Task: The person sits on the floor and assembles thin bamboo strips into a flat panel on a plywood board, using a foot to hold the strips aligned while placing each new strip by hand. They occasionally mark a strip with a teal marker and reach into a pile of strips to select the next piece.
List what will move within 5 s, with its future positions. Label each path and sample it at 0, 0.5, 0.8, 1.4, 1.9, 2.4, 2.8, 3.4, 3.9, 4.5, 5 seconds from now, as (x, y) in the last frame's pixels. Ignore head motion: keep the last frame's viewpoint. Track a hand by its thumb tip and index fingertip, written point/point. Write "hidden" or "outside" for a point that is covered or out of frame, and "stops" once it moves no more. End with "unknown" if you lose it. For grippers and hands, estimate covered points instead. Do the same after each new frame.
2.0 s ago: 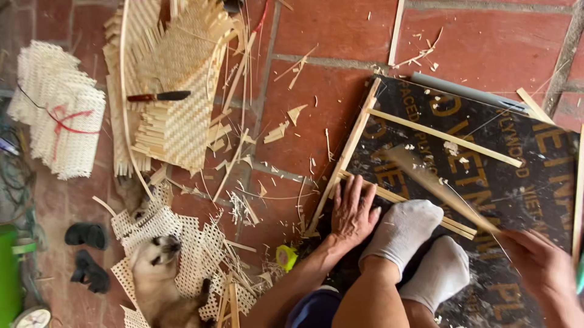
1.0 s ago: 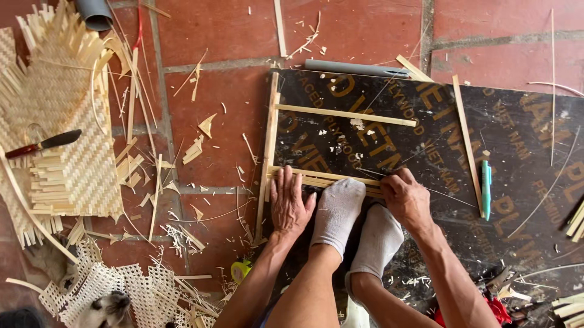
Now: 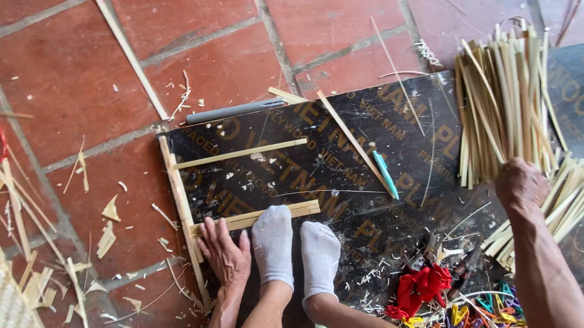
teal marker: (385, 174) (385, 174) (385, 174) (385, 174) (385, 174) (385, 174) (385, 174) (385, 174) (374, 156) (372, 168) (372, 168)
flat bamboo strip: (354, 142) (354, 142) (354, 142) (354, 142) (354, 142) (354, 142) (354, 142) (354, 142) (354, 142) (390, 159) (406, 170)
thin bamboo sliver: (332, 190) (332, 190) (332, 190) (332, 190) (332, 190) (332, 190) (332, 190) (335, 164) (364, 173) hidden hidden
flat bamboo strip: (514, 109) (259, 192) (246, 195) (248, 197) (247, 200) (250, 207) (250, 207) (250, 207) hidden hidden hidden
left hand: (244, 234)/(220, 219) (246, 221)/(222, 207) (248, 219)/(220, 207) (247, 217)/(218, 202) (245, 217)/(223, 200) (244, 224)/(224, 208) (244, 229)/(223, 212) (244, 230)/(223, 214) (251, 218)/(239, 205) (349, 193)/(365, 160) (329, 209)/(332, 190)
right hand: (502, 161)/(507, 170) (319, 188)/(319, 183) (294, 185)/(296, 182) (298, 185)/(300, 181) (296, 187)/(300, 185) (303, 187)/(304, 185) (378, 149)/(390, 142) (349, 199)/(348, 193) (365, 156)/(371, 151) (393, 161)/(388, 157) (365, 158)/(367, 156)

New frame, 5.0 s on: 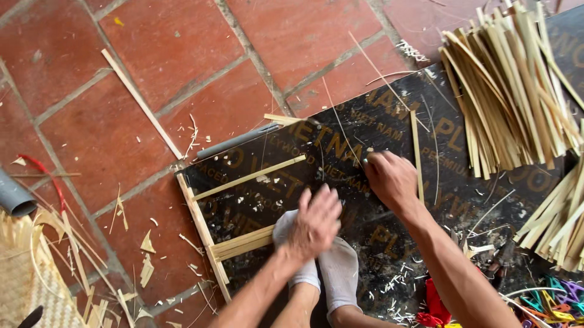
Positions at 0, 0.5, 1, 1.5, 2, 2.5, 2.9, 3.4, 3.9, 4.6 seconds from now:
flat bamboo strip: hidden hidden hidden hidden (270, 207) (269, 207) (271, 205) (275, 202) (273, 212) (270, 219)
left hand: (337, 222)/(337, 203) (315, 233)/(317, 226) (260, 252)/(236, 239) (263, 250)/(238, 237) (265, 238)/(239, 225) (265, 234)/(241, 223) (272, 229)/(241, 218) (272, 225)/(237, 218) (270, 229)/(236, 220) (275, 239)/(250, 226)
right hand: (369, 165)/(372, 162) (325, 127)/(321, 125) (485, 137)/(493, 146) (488, 128)/(490, 134) (295, 201)/(287, 198) (289, 199)/(283, 196) (288, 197)/(287, 194) (303, 184)/(300, 181) (313, 198)/(313, 195) (475, 143)/(482, 149)

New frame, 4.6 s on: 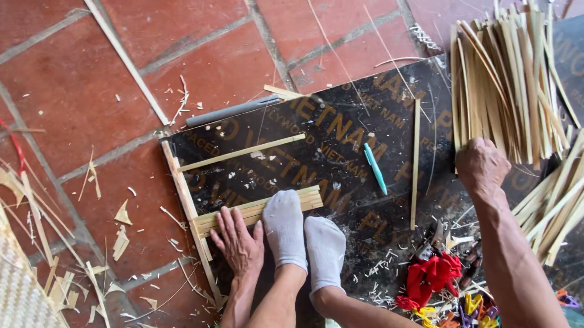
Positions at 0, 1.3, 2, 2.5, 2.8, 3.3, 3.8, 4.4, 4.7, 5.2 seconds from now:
flat bamboo strip: (456, 91) (256, 186) (251, 193) (255, 197) (255, 197) (255, 197) (255, 197) hidden hidden hidden
brownish bamboo strip: hidden hidden hidden hidden hidden hidden (464, 66) (242, 182) stops
pale bamboo strip: hidden hidden hidden hidden hidden (459, 101) (432, 95) stops
left hand: (260, 223)/(234, 208) (254, 210)/(227, 200) (259, 214)/(237, 198) (253, 220)/(225, 207) (253, 218)/(225, 206) (255, 216)/(226, 203) (259, 212)/(228, 199) (259, 204)/(227, 193) stops
right hand: (464, 143)/(468, 150) (311, 170)/(301, 169) (307, 186)/(303, 180) (479, 148)/(482, 157) (481, 150)/(487, 162) (497, 155)/(491, 167) (480, 150)/(476, 146) (297, 165)/(297, 162) (296, 168)/(296, 165) (297, 173)/(296, 168)

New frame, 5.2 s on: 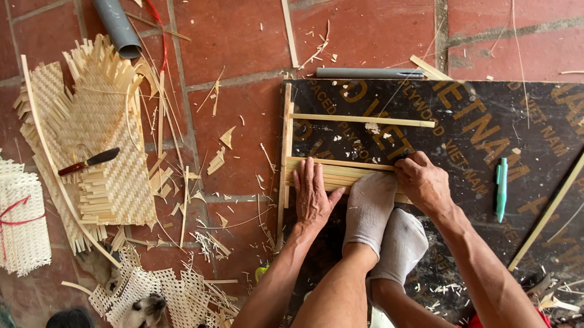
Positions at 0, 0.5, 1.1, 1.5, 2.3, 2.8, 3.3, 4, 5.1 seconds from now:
flat bamboo strip: hidden hidden hidden hidden outside (358, 149) (354, 152) (350, 166) (350, 166)
left hand: (343, 188)/(318, 163) (338, 189)/(316, 163) (329, 182)/(308, 156) (329, 182)/(308, 155) (334, 186)/(312, 166) (342, 177)/(318, 157) (344, 176)/(319, 156) (338, 181)/(312, 158) (341, 181)/(312, 158)
right hand: (397, 170)/(398, 165) (424, 193)/(426, 175) (405, 199)/(403, 176) (404, 198)/(403, 175) outside (418, 147)/(414, 143) (403, 154)/(401, 148) (416, 176)/(418, 172) outside

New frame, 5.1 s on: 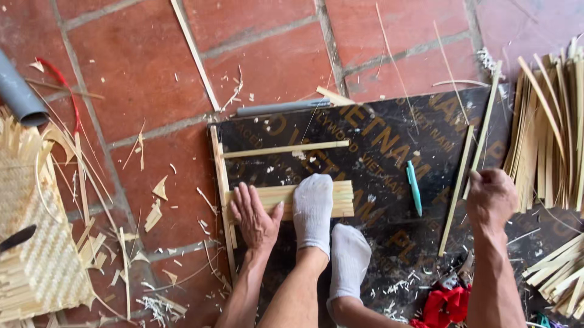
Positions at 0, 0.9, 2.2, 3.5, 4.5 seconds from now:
pale bamboo strip: (483, 130) (288, 170) (288, 184) (288, 184) hidden
flat bamboo strip: hidden hidden hidden (465, 181) (285, 169)
right hand: (476, 173)/(479, 176) (334, 158)/(329, 158) (451, 167)/(448, 166) (472, 181)/(472, 185) (330, 160)/(327, 158)

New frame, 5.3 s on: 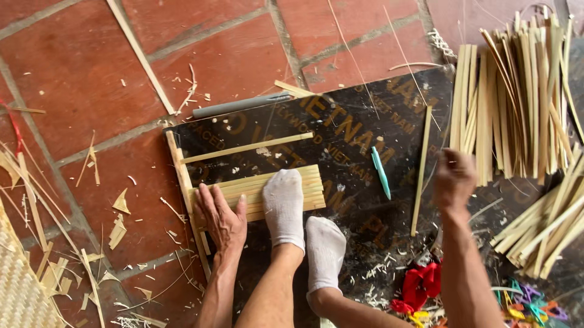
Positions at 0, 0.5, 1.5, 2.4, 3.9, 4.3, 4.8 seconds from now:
brownish bamboo strip: hidden (437, 88) (259, 164) (254, 174) hidden hidden hidden
flat bamboo strip: hidden hidden hidden (466, 102) (251, 165) stops
left hand: (245, 197)/(214, 185) (244, 190)/(219, 179) (250, 187)/(220, 174) (251, 189)/(226, 178) (257, 185)/(232, 166) (255, 186)/(227, 167) (251, 194)/(223, 175)
right hand: (439, 151)/(438, 154) (438, 156)/(437, 159) (302, 151)/(302, 149) (458, 160)/(463, 168) (306, 155)/(304, 149) (310, 183)/(309, 156) (374, 161)/(362, 150)

